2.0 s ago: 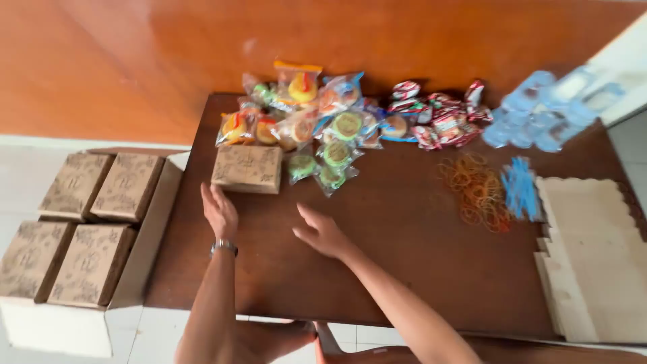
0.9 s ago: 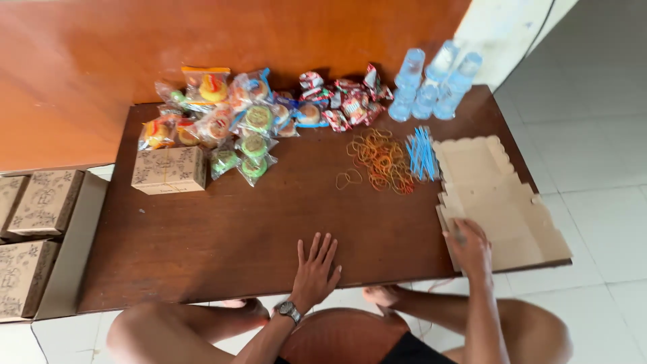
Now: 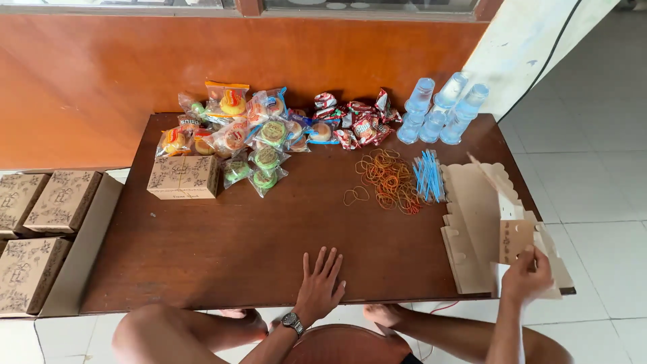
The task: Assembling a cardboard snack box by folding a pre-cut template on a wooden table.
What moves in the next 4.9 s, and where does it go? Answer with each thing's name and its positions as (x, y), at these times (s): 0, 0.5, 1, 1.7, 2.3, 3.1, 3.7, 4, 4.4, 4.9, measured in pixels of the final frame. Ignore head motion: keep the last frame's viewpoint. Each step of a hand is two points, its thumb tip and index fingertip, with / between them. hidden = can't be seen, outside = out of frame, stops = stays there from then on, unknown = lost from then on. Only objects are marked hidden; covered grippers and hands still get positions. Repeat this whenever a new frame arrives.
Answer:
flat brown cardboard box template: (516, 224) (416, 225) (328, 233) (338, 226) (335, 225) (338, 225) (336, 225) (339, 226) (339, 226) (350, 224)
left hand: (345, 281)/(341, 255) (339, 269)/(340, 256) (307, 249)/(299, 246) (325, 286)/(329, 261) (323, 278)/(331, 269) (306, 254)/(309, 240) (347, 285)/(350, 260) (346, 289)/(349, 261) (345, 282)/(344, 256) (334, 276)/(328, 252)
right hand: (533, 250)/(526, 247) (404, 248)/(401, 242) (305, 302)/(318, 263) (341, 281)/(350, 274) (362, 282)/(353, 269) (378, 257)/(380, 244) (374, 256)/(374, 234) (322, 270)/(325, 243) (338, 271)/(345, 244) (356, 268)/(362, 243)

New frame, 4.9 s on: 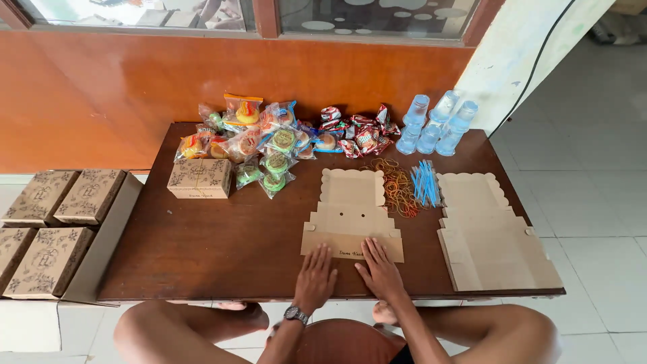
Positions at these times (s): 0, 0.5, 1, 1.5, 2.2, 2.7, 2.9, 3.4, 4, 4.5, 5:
flat brown cardboard box template: (352, 219) (344, 222) (343, 223) (343, 221) (342, 225) (342, 226) (341, 226) (341, 226) (342, 226) (341, 225) (338, 231)
left hand: (336, 269)/(331, 247) (349, 272)/(346, 251) (347, 273)/(343, 249) (346, 270)/(340, 248) (331, 270)/(337, 256) (315, 267)/(314, 244) (312, 266)/(310, 243) (313, 268)/(308, 242) (315, 270)/(307, 243) (305, 258)/(307, 243) (304, 260)/(305, 253)
right hand: (356, 265)/(362, 241) (353, 267)/(354, 245) (331, 271)/(336, 246) (362, 265)/(371, 242) (365, 266)/(370, 250) (370, 267)/(371, 252) (369, 269)/(369, 252) (370, 268)/(370, 245) (372, 266)/(371, 245) (369, 265)/(371, 245) (387, 256)/(382, 247)

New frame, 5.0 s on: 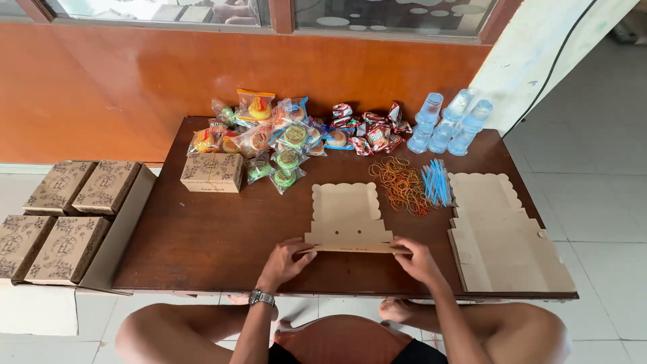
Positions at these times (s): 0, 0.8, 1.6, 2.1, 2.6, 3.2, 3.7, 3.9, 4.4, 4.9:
left hand: (313, 254)/(314, 247) (304, 241)/(292, 224) (354, 275)/(359, 252) (351, 271)/(354, 250) (347, 267)/(347, 244) (334, 221)/(326, 226) (350, 240)/(349, 222) (345, 245)/(342, 226) (339, 246)/(337, 226) (339, 245)/(336, 226)
right hand: (395, 254)/(391, 244) (390, 239)/(402, 249) (386, 241)/(401, 228) (386, 242)/(398, 228) (346, 259)/(346, 237) (345, 262)/(345, 244) (343, 264)/(344, 243) (344, 263)/(343, 245) (338, 273)/(341, 247) (352, 278)/(357, 252)

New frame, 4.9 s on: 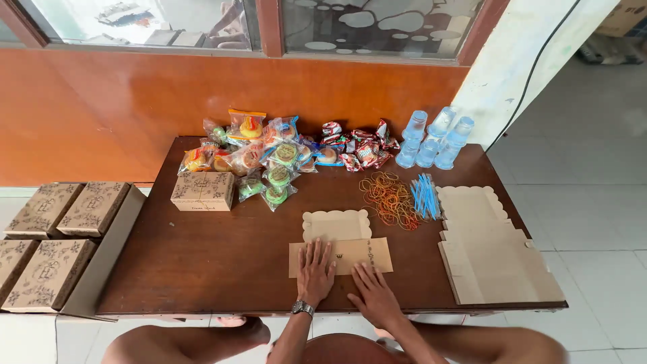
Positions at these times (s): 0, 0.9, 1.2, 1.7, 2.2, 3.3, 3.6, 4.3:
left hand: (333, 262)/(330, 242) (334, 264)/(330, 244) (333, 263)/(330, 243) (370, 262)/(368, 242) (335, 260)/(334, 242) (311, 265)/(307, 243) (314, 260)/(308, 242) (319, 266)/(311, 242)
right hand: (347, 294)/(352, 267) (334, 260)/(340, 240) (349, 259)/(358, 236) (358, 264)/(359, 238) (354, 257)/(359, 237) (301, 273)/(307, 248) (331, 270)/(340, 247) (351, 267)/(342, 225)

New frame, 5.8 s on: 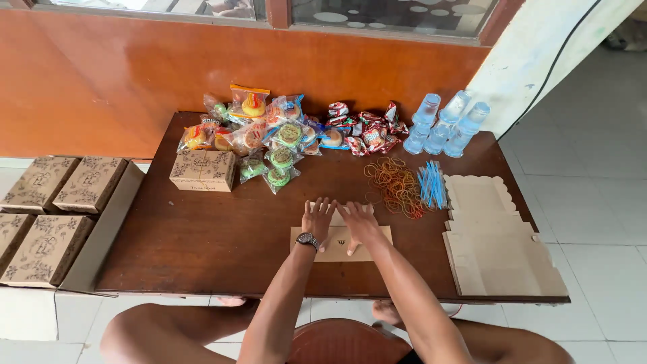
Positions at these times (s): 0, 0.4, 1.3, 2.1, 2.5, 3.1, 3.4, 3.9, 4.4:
left hand: (321, 225)/(336, 202) (322, 226)/(333, 212) (320, 223)/(330, 213) (338, 228)/(350, 209) (320, 222)/(326, 202) (316, 230)/(317, 206) (313, 228)/(318, 206) (314, 228)/(319, 206) (327, 236)/(329, 221)
right hand: (353, 255)/(336, 204) (354, 254)/(337, 212) (352, 248)/(363, 203) (349, 253)/(363, 208) (352, 253)/(365, 208) (338, 219)/(317, 207) (336, 223)/(323, 210) (350, 250)/(351, 209) (352, 210)/(344, 205)

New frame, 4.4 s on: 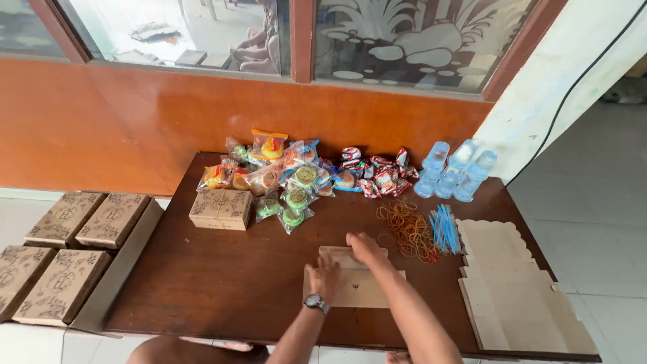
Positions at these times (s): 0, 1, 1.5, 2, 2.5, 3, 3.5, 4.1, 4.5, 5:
flat brown cardboard box template: (355, 278) (360, 288) (358, 289) (361, 293) stops
left hand: (334, 278)/(336, 262) (357, 343)/(359, 315) (358, 338)/(354, 311) (358, 340)/(353, 314) (357, 327)/(356, 314) (351, 287)/(341, 266) (351, 294)/(341, 266) (350, 291)/(340, 266) (353, 289)/(341, 265) (354, 283)/(341, 262)
right hand: (359, 252)/(352, 247) (357, 239)/(354, 237) (361, 252)/(357, 251) (359, 288)/(357, 286) (356, 295)/(356, 292) (359, 294)/(357, 290) (327, 281)/(331, 260) (338, 282)/(344, 261) (356, 284)/(363, 261) (370, 285)/(380, 261)

